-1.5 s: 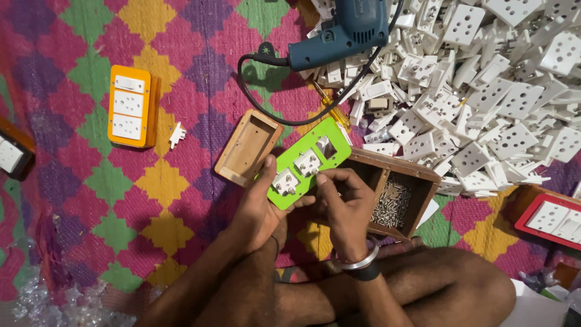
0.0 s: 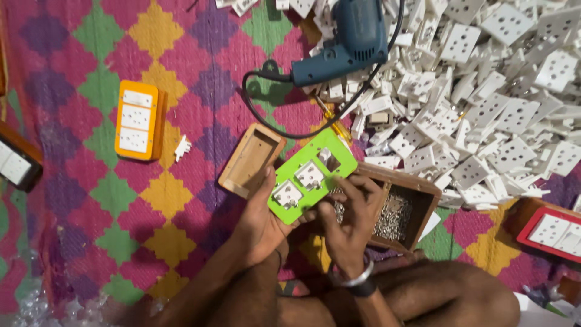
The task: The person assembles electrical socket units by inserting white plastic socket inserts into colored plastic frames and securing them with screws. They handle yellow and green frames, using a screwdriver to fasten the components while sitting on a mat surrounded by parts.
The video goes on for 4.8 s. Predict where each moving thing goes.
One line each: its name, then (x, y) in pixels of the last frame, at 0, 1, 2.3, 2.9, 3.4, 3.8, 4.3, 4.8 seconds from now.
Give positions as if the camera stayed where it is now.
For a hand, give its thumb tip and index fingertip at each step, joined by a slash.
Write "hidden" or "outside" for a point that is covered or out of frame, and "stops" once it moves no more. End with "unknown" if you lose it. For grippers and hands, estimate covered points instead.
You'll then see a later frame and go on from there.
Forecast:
green faceplate with white sockets: (311, 175) (307, 179) (307, 176) (310, 181) (324, 188) (324, 189) (322, 188) (346, 204)
left hand: (266, 170)/(306, 172) (272, 175)/(299, 174) (275, 176)/(301, 174) (288, 180)/(307, 172) (311, 195)/(323, 181) (314, 197)/(325, 179) (313, 196)/(323, 177) (334, 231)/(352, 203)
right hand: (317, 204)/(330, 184) (321, 194)/(328, 186) (344, 211)/(344, 202) (339, 212)/(334, 203) (342, 200)/(342, 192) (337, 196)/(342, 191) (344, 194)/(342, 190) (364, 200)/(348, 187)

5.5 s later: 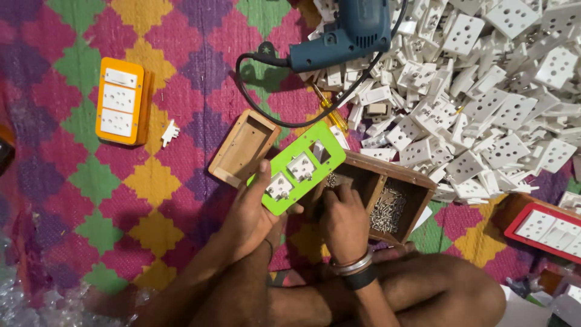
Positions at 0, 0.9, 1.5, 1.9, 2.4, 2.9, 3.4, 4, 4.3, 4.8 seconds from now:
green faceplate with white sockets: (298, 168) (322, 173) (321, 170) (326, 165) (326, 173) (336, 181) (312, 162) (311, 157) (317, 155) (319, 155)
left hand: (262, 165)/(289, 164) (306, 187)/(308, 176) (309, 181)/(318, 162) (310, 183)/(322, 162) (302, 176)/(311, 165) (292, 196)/(305, 173) (282, 189)/(287, 166) (287, 182)/(291, 161) (293, 183)/(297, 163) (295, 182)/(298, 164)
right hand: (330, 206)/(328, 200) (333, 187)/(336, 177) (330, 162)/(333, 161) (339, 161)/(346, 162) (360, 164)/(379, 161) (377, 168)/(376, 159) (369, 183)/(373, 177) (328, 195)/(331, 194) (320, 186)/(315, 183) (313, 185)/(315, 179)

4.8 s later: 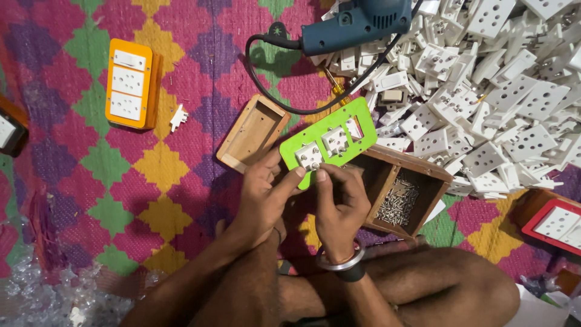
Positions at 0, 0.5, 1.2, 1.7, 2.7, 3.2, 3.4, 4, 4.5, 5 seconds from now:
right hand: (322, 173)/(323, 167) (320, 174)/(329, 169) (317, 177)/(324, 171) (311, 178)/(327, 176) (344, 168)/(350, 162) (336, 177)/(338, 174) (329, 178)/(326, 178) (325, 175)/(327, 172) (315, 177)/(324, 175) (310, 185)/(335, 172)

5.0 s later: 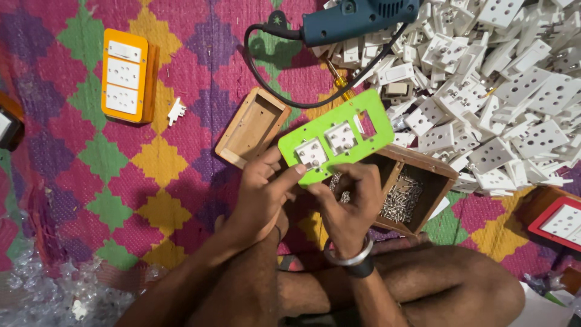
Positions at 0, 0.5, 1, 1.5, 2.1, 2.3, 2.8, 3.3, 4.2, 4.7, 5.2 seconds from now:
green faceplate with white sockets: (336, 138) (320, 128) (322, 131) (333, 144) (358, 158) (356, 159) (354, 157) (356, 164) stops
left hand: (301, 167)/(307, 148) (291, 158)/(296, 134) (295, 162)/(300, 142) (305, 172)/(309, 145) (318, 188)/(331, 155) (317, 188)/(332, 156) (316, 186)/(330, 154) (320, 191)/(335, 159) (316, 188)/(329, 155) (315, 191)/(330, 161) (315, 191)/(331, 160)
right hand: (311, 181)/(336, 168) (305, 198)/(312, 170) (346, 189)/(350, 180) (351, 188)/(352, 180) (345, 178)/(347, 168) (343, 177)/(345, 167) (340, 177)/(345, 171) (353, 169)/(367, 169) (342, 172)/(350, 172) (334, 180)/(344, 176) (333, 181)/(341, 175)

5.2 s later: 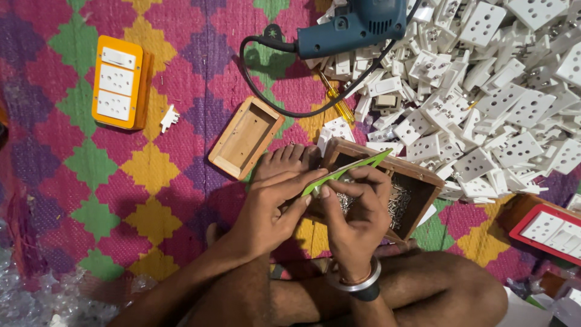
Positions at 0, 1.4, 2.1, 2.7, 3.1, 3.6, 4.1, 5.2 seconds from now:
green faceplate with white sockets: (346, 173) (328, 153) (350, 170) (349, 169) (348, 170) (350, 174) (354, 173) (298, 181)
left hand: (307, 199)/(323, 169) (296, 182)/(300, 152) (309, 197)/(323, 167) (309, 197)/(324, 166) (306, 198)/(324, 168) (312, 199)/(329, 171) (302, 199)/(322, 177) (296, 201)/(292, 144)
right hand: (325, 190)/(332, 183) (334, 198)/(331, 193) (334, 193)/(341, 183) (333, 186)/(341, 182) (330, 187)/(340, 184) (346, 181)/(361, 183) (385, 186)/(390, 186) (380, 95)/(399, 75)

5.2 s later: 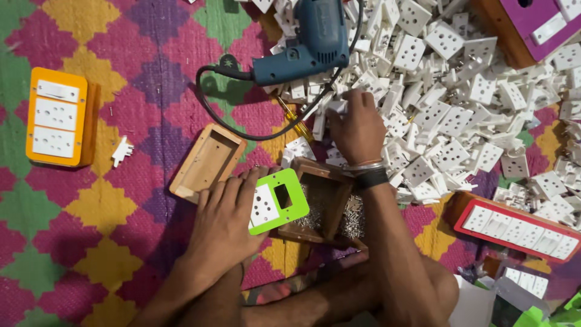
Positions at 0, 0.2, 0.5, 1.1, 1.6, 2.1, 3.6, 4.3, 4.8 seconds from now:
green faceplate with white sockets: (265, 203) (260, 199) (276, 202) (266, 199) (271, 201) (271, 200) (279, 204) (272, 197) (273, 201)
white rocker switch insert: (338, 106) (338, 114) (306, 215) (284, 194) (289, 196) (288, 196) (294, 202) (291, 192) (292, 196)
left hand: (264, 223)/(256, 168) (259, 217)/(250, 165) (261, 217)/(266, 165) (259, 215)/(259, 165) (267, 214)/(263, 169) (266, 218)/(263, 168) (273, 217)/(267, 171) (269, 214)/(274, 174) (268, 218)/(275, 180)
right hand: (333, 115)/(347, 97) (346, 118)/(352, 105) (329, 199)/(314, 188) (333, 205)/(335, 190) (351, 218)/(349, 213) (322, 216)/(320, 207) (301, 215)/(313, 193) (347, 213)/(351, 199) (360, 217)/(356, 202)

